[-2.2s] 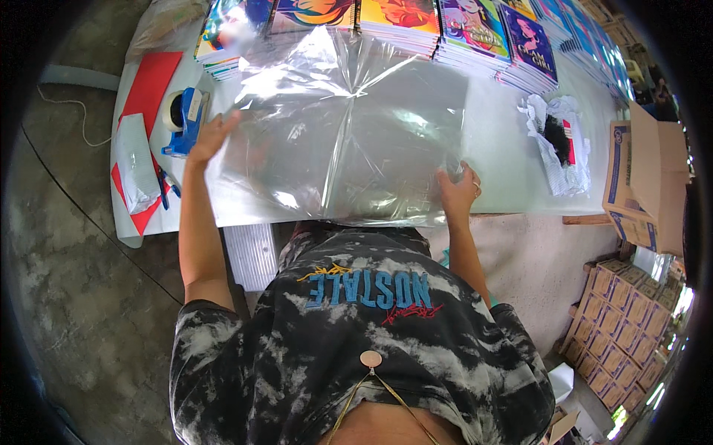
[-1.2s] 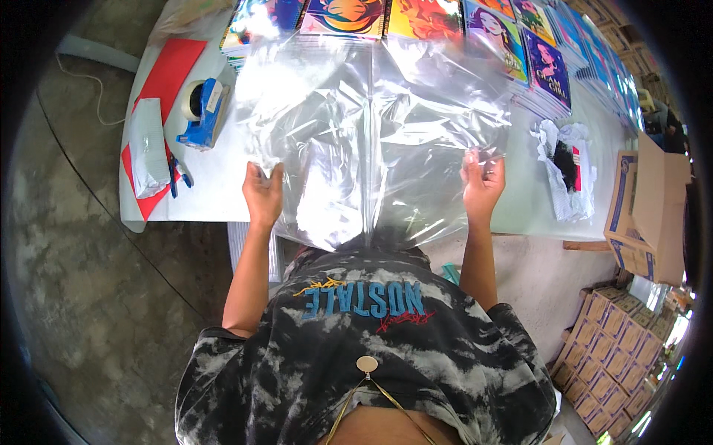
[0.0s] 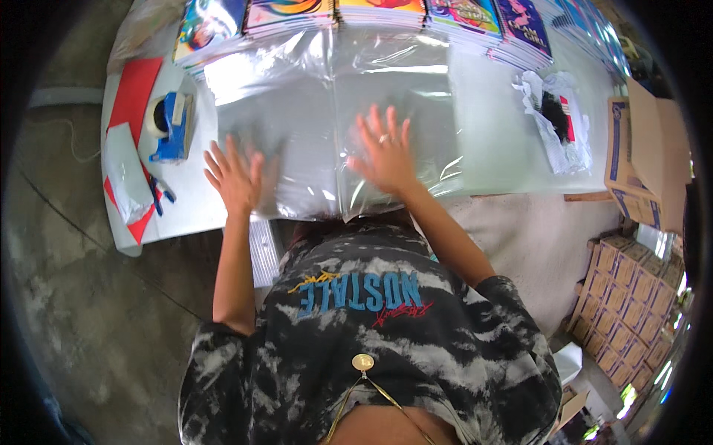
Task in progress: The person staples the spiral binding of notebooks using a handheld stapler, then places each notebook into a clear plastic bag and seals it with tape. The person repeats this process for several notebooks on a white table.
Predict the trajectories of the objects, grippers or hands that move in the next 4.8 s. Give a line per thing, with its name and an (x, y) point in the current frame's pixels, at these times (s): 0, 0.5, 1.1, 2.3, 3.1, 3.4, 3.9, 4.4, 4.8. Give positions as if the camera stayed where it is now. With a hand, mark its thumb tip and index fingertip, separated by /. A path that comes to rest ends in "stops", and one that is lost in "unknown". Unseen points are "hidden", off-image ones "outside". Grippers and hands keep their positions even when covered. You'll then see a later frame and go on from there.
dark purple Glam Girl notebook: (524, 22) (524, 22) (524, 22) (524, 22) (416, 20) (379, 112) (379, 109) hidden hidden
green Glam Girl notebook: (462, 11) (462, 11) (462, 11) (462, 11) outside (330, 116) (296, 130) stops
Glam Girl notebook with orange face and headband: (290, 9) (290, 9) (290, 9) (290, 9) (290, 9) (290, 9) outside (350, 130) (349, 128)
red and yellow Glam Girl notebook: (381, 6) (381, 6) (381, 6) (381, 6) (381, 6) (381, 6) outside outside outside
left hand: (266, 158)/(232, 137) (291, 230)/(273, 182) (249, 198)/(255, 172) (467, 67)/(483, 33) (151, 19)/(162, 8) (335, 181)/(343, 155) (326, 16)/outside (377, 190)/(378, 147) (233, 47)/(231, 19)
right hand: (349, 156)/(359, 116) (414, 210)/(430, 169) (464, 200)/(489, 171) (585, 114)/(596, 131) (492, 89)/(491, 77) (395, 156)/(401, 151) outside outside (570, 14)/(582, 15)

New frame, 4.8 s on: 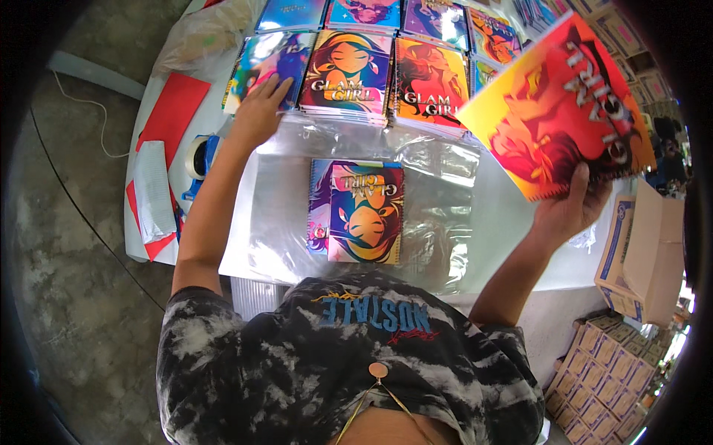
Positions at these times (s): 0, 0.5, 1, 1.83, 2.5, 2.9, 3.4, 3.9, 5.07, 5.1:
red and yellow Glam Girl notebook: (557, 111) (436, 198) (364, 206) (364, 206) hidden hidden hidden hidden hidden hidden
blue multicolor Glam Girl notebook: (267, 72) (364, 214) (318, 197) hidden hidden hidden hidden hidden hidden hidden
notebook with blue and pink back cover: (293, 13) (293, 13) (293, 12) (328, 166) hidden hidden hidden hidden hidden hidden
pink and blue Glam Girl notebook: (364, 11) (364, 11) (366, 4) (373, 178) (357, 210) (357, 210) hidden hidden hidden hidden
violet Glam Girl notebook: (435, 19) (435, 19) (435, 19) (435, 19) (412, 15) (307, 164) hidden hidden hidden hidden
orange Glam Girl notebook: (494, 36) (494, 36) (494, 36) (494, 36) (481, 36) (522, 59) (355, 210) (355, 209) hidden hidden
left hand: (280, 109)/(282, 79) (310, 203)/(329, 199) (278, 13)/(251, 6) (283, 135)/(288, 121) (441, 29)/(425, 14) (314, 146)/(332, 129) (364, 228)/(354, 195) (365, 223)/(356, 189) (293, 259)/(269, 183) (296, 271)/(268, 183)
right hand: (585, 163)/(598, 160) (436, 185)/(431, 177) (383, 16)/(407, 13) (390, 192)/(401, 179) (476, 53)/(513, 52) (571, 63)/(570, 52) (481, 107)/(491, 102) (571, 73)/(574, 71) (370, 266)/(406, 200) (375, 270)/(417, 199)

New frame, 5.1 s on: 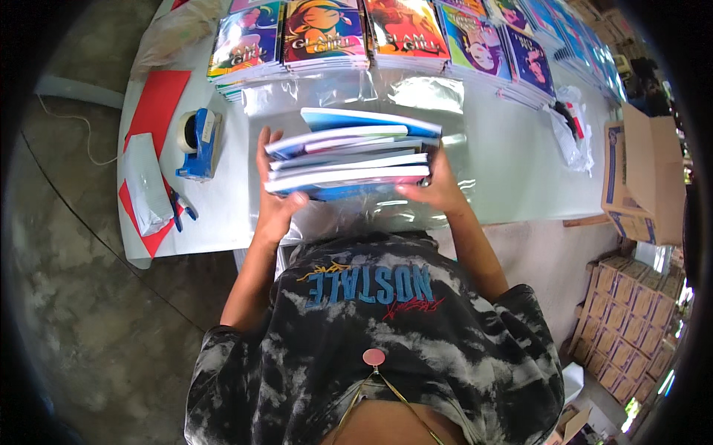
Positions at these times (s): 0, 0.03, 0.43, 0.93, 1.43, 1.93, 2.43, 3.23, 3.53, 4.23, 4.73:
clear plastic wrapping sheet: (354, 156) (354, 156) (354, 156) (354, 156) (354, 156) (354, 156) (361, 156) (365, 157) stops
stack of spiral notebooks: (352, 156) (356, 158) (369, 158) (370, 167) (351, 144) (349, 147) (358, 153) stops
left hand: (310, 196)/(268, 135) (316, 207)/(268, 131) (351, 200)/(314, 129) (349, 200)/(335, 172) (329, 155)/(323, 166) (319, 143)/(306, 128) (284, 149)/(281, 151) (336, 153)/(325, 159) (364, 170)/(365, 144) (362, 76)/(353, 85) (363, 155)/(358, 120)
right hand: (395, 193)/(414, 121) (401, 194)/(425, 118) (400, 204)/(418, 126) (387, 187)/(397, 150) (366, 154)/(377, 165) (389, 143)/(391, 133) (443, 153)/(447, 155) (408, 141)/(410, 149) (354, 164)/(359, 167) (344, 159)/(353, 160) (346, 161)/(349, 160)

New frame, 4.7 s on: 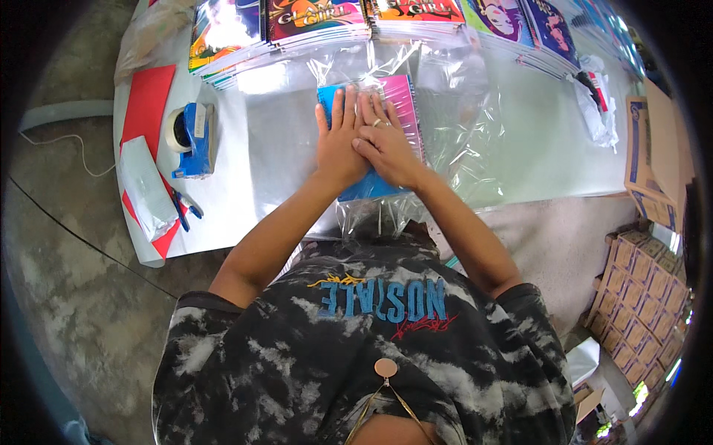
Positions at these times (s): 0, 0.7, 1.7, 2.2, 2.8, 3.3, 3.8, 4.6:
clear plastic wrapping sheet: (377, 139) (381, 142) (376, 130) (373, 135) (367, 138) (363, 147) (370, 172) (363, 145)
stack of spiral notebooks: (371, 136) (371, 136) (371, 136) (371, 136) (371, 136) (364, 151) (367, 158) (360, 136)
left hand: (374, 134)/(366, 95) (412, 237)/(425, 218) (214, 171)/(205, 179) (203, 207)/(204, 207) (306, 150)/(279, 139) (305, 128)/(306, 109) (211, 170)/(212, 96) (388, 164)/(368, 128)
right hand: (354, 143)/(358, 141) (364, 142)/(377, 147) (373, 149)/(355, 98) (368, 154)/(350, 105) (423, 160)/(418, 100) (408, 138)/(418, 95) (420, 126)/(442, 93) (397, 113)/(440, 76)

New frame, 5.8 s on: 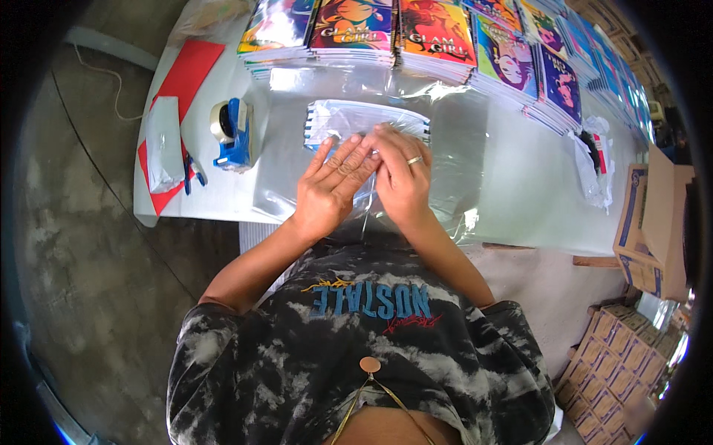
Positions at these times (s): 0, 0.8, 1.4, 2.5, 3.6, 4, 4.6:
clear plastic wrapping sheet: (368, 145) (355, 155) (362, 148) (319, 151) (338, 113) (345, 109) (329, 112)
stack of spiral notebooks: (368, 136) (353, 144) (361, 143) (325, 135) (339, 107) (345, 107) (332, 108)
left hand: (352, 176)/(374, 159) (232, 184)/(238, 183) (363, 152)/(360, 178) (134, 68)/(173, 41) (310, 79)/(301, 52) (334, 98)/(337, 88) (213, 149)/(199, 143)
right hand: (380, 154)/(380, 141) (379, 150)/(377, 157) (373, 165)/(364, 139) (505, 2)/(486, 10) (339, 139)/(328, 119) (343, 134)/(336, 114) (349, 125)/(346, 126)

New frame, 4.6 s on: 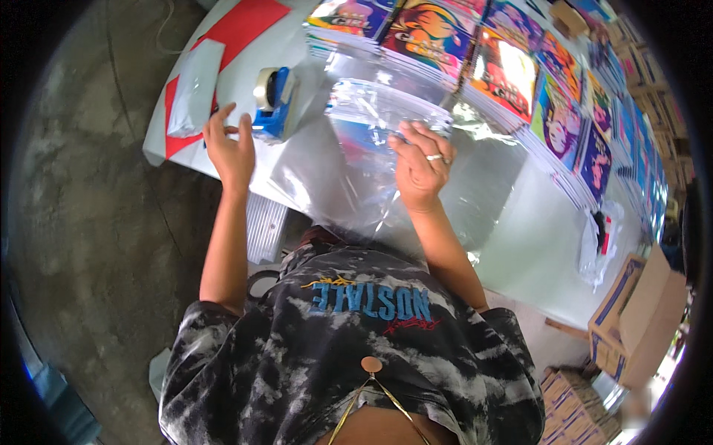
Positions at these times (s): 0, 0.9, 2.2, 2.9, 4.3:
clear plastic wrapping sheet: (384, 125) (386, 126) (490, 224) (561, 255) (561, 255)
stack of spiral notebooks: (387, 120) (388, 119) (492, 226) (561, 255) (561, 255)
green Glam Girl notebook: (557, 117) (557, 117) (557, 117) (557, 117) (488, 21)
dark purple Glam Girl notebook: (594, 161) (594, 161) (594, 161) (594, 161) (637, 145)
left hand: (245, 116)/(233, 106) (291, 99)/(311, 124) (498, 232)/(491, 212) (327, 170)/(320, 139) (424, 2)/(428, 4)
right hand: (394, 140)/(392, 141) (394, 139)/(390, 148) (486, 281)/(487, 264) (448, 237)/(484, 226) (624, 171)/(640, 171)

